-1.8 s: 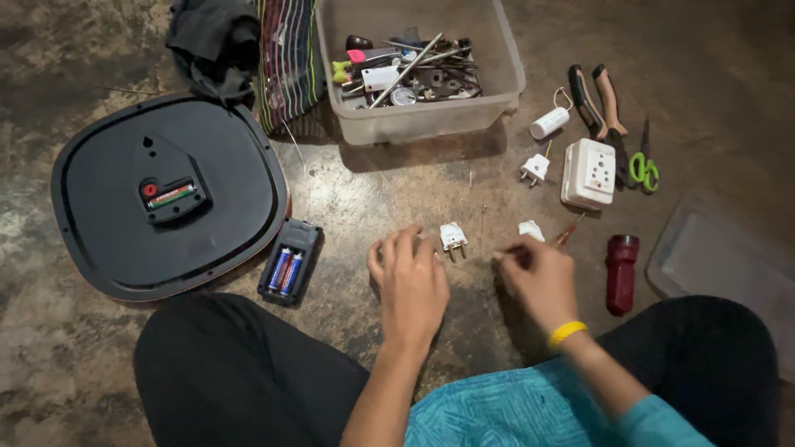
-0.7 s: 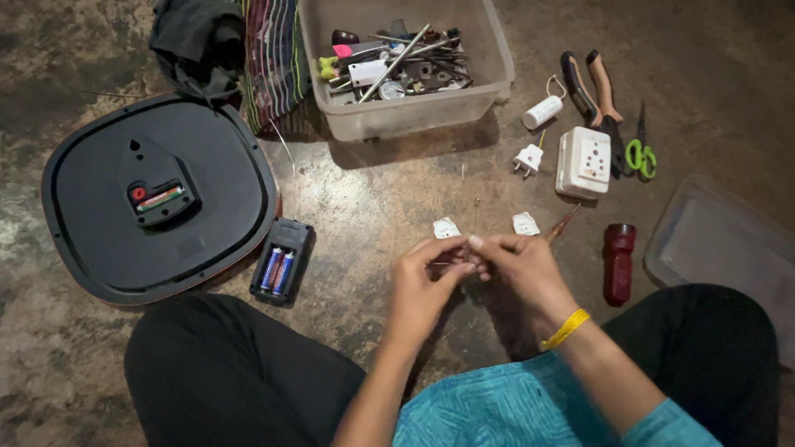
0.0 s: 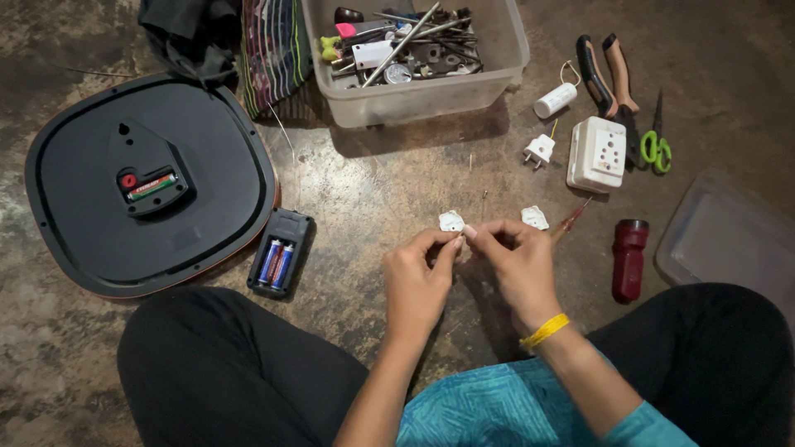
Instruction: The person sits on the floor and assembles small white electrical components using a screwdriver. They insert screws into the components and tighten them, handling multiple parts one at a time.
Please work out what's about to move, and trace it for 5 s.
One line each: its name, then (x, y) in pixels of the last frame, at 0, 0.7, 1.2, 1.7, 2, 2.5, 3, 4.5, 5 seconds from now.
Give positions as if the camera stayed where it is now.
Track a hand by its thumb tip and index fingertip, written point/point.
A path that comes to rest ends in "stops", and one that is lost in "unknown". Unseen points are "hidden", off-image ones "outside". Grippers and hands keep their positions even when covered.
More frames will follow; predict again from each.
brass plug pin: (462, 238) (468, 231) (511, 214) (543, 213) (512, 218) (476, 226) (475, 228) (473, 258) hidden
left hand: (457, 242)/(456, 236) (464, 242)/(457, 230) (508, 218)/(506, 229) (532, 219)/(526, 222) (503, 224)/(500, 226) (468, 233)/(468, 232) (466, 237)/(464, 231) (468, 266)/(463, 252) (417, 227)/(418, 223)
right hand: (471, 232)/(470, 239) (486, 228)/(474, 233) (527, 215)/(522, 206) (568, 214)/(540, 208) (536, 220)/(519, 213) (497, 220)/(481, 223) (494, 220)/(476, 225) (505, 251)/(502, 233) (474, 249)/(479, 242)

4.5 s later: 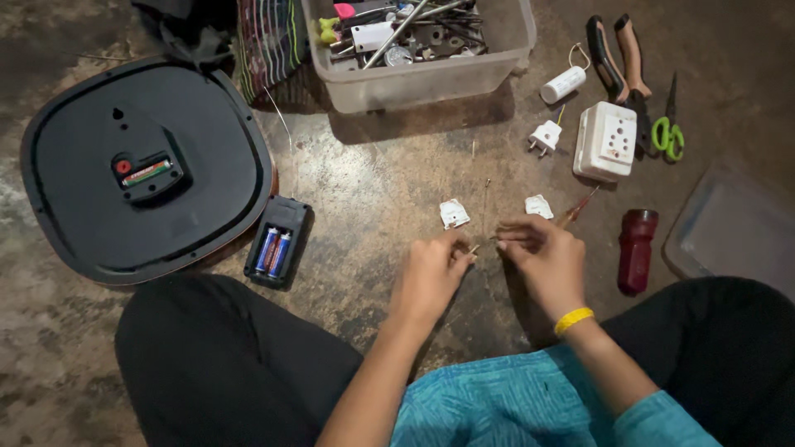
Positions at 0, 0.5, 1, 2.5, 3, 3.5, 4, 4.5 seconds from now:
brass plug pin: (452, 228) (452, 228) (454, 228) (468, 226) (467, 225) (468, 225) stops
left hand: (469, 257)/(465, 244) (419, 219)/(420, 215) (447, 221)/(448, 218) (456, 233)/(465, 235) (460, 233)/(464, 234) (460, 233)/(464, 231) (459, 231)/(461, 226) (455, 229)/(458, 222)
right hand: (506, 243)/(504, 225) (476, 241)/(481, 234) (461, 229)/(470, 222) (482, 230)/(484, 213) (482, 222)/(479, 220) (479, 217)/(474, 225) (477, 225)/(471, 221) (480, 221)/(470, 219)

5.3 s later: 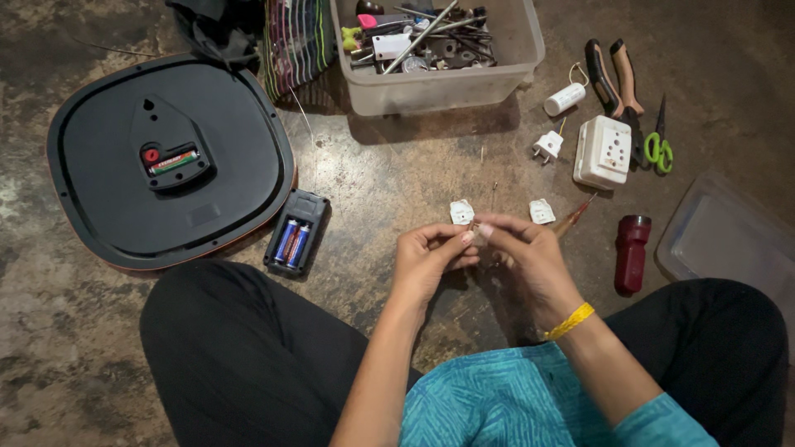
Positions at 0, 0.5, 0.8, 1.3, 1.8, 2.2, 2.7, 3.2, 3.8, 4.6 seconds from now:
brass plug pin: (475, 228) (473, 226) (473, 231) (471, 228) (468, 243) (465, 257) (471, 251) hidden hidden hidden
left hand: (466, 234)/(469, 230) (465, 234)/(468, 232) (467, 236)/(471, 232) (464, 234)/(469, 233) (398, 211)/(409, 224) (460, 241)/(454, 238) (468, 254)/(468, 245) (458, 239)/(464, 229) (477, 210)/(473, 203) (446, 229)/(446, 221)
right hand: (489, 229)/(480, 225) (488, 224)/(477, 224) (484, 231)/(482, 225) (492, 226)/(481, 217) (531, 230)/(526, 221) (475, 263)/(478, 252) (545, 233)/(544, 221) (496, 273)/(492, 257) (508, 219)/(501, 205) (503, 245)/(506, 228)

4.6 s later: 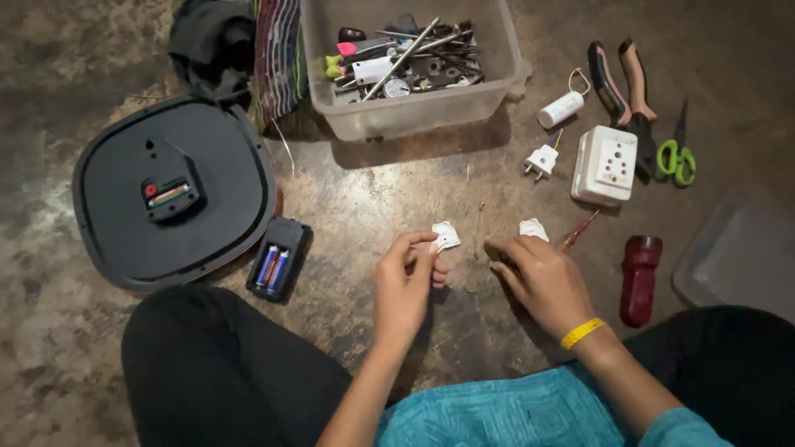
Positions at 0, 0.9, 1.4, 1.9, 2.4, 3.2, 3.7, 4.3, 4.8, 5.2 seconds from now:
brass plug pin: hidden hidden hidden (437, 251) (459, 260) (455, 251) (460, 254) (453, 251) (459, 252) (461, 254)
left hand: (436, 250)/(438, 241) (439, 269)/(443, 264) (427, 260)/(434, 249) (427, 254)/(435, 238) (445, 271)/(446, 249) (446, 263)/(454, 247) (449, 265)/(454, 249) (450, 264)/(456, 249) (453, 263)/(454, 250) (458, 267)/(458, 254)
right hand: (496, 265)/(500, 247) (493, 264)/(503, 256) (508, 262)/(513, 258) (481, 257)/(479, 250) (476, 248)/(469, 248) (472, 251)/(470, 247) (472, 254)/(470, 249) (460, 257)/(465, 250) (460, 266)/(466, 261) (467, 258)/(477, 255)

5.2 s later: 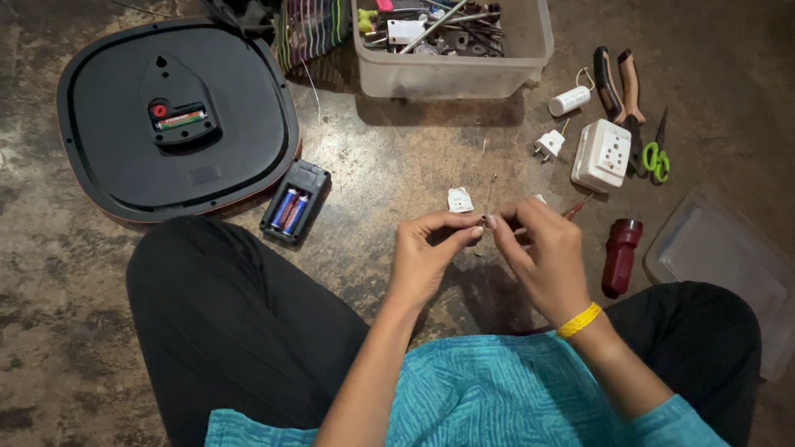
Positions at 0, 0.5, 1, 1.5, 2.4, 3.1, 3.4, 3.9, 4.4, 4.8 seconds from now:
screwdriver with red and amber handle: (575, 210) (575, 210) (575, 210) (575, 210) (575, 210) (575, 210) (555, 233) (557, 200) (512, 219) (500, 217)
right hand: (495, 220)/(502, 220) (499, 226)/(502, 213) (491, 216)/(499, 232) (501, 216)/(496, 223) (490, 225)/(497, 224) (544, 218)/(551, 213) (560, 224)/(572, 218) (553, 230)/(551, 198) (518, 239)/(498, 199) (508, 233)/(495, 214)

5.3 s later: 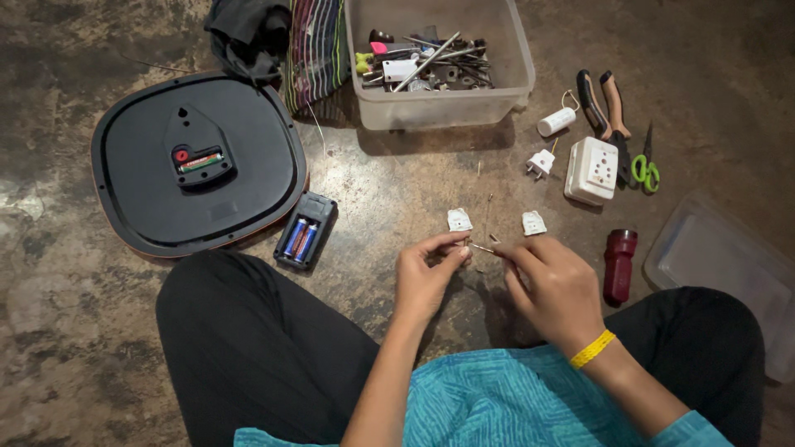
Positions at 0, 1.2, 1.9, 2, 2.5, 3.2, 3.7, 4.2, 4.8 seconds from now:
screwdriver with red and amber handle: (494, 252) (503, 261) (491, 254) (483, 252) (478, 245) (479, 246) (485, 251) (481, 240) (513, 232)
right hand: (509, 273)/(500, 249) (509, 269)/(514, 260) (497, 258)/(504, 256) (492, 255)/(503, 257) (502, 259)/(500, 249) (504, 253)/(504, 249) (503, 260)/(501, 255) (499, 249)/(499, 235) (525, 260)/(504, 222)

